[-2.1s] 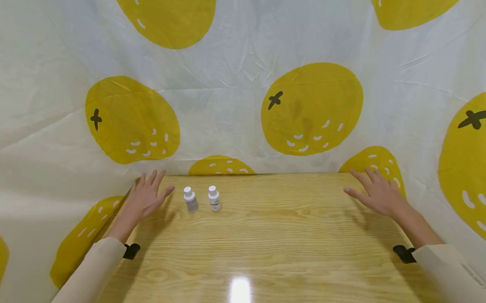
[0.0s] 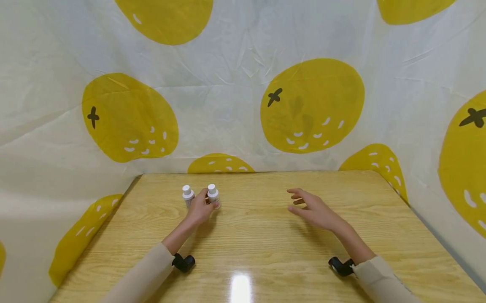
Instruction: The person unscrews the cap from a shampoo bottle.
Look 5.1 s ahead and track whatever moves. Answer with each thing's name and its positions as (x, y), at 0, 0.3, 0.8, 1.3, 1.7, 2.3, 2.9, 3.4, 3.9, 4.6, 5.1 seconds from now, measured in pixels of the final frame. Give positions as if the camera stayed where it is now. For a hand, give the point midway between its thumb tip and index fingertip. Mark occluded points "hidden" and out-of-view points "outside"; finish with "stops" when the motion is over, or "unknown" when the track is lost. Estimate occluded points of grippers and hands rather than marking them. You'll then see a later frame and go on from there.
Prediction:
small white shampoo bottle with cap: (213, 197) (216, 197) (231, 198) (245, 200) (249, 201) (252, 203) stops
left hand: (220, 197) (222, 197) (238, 198) (253, 201) (257, 204) (260, 206) stops
right hand: (293, 199) (289, 199) (283, 199) (272, 198) (266, 197) (264, 199) stops

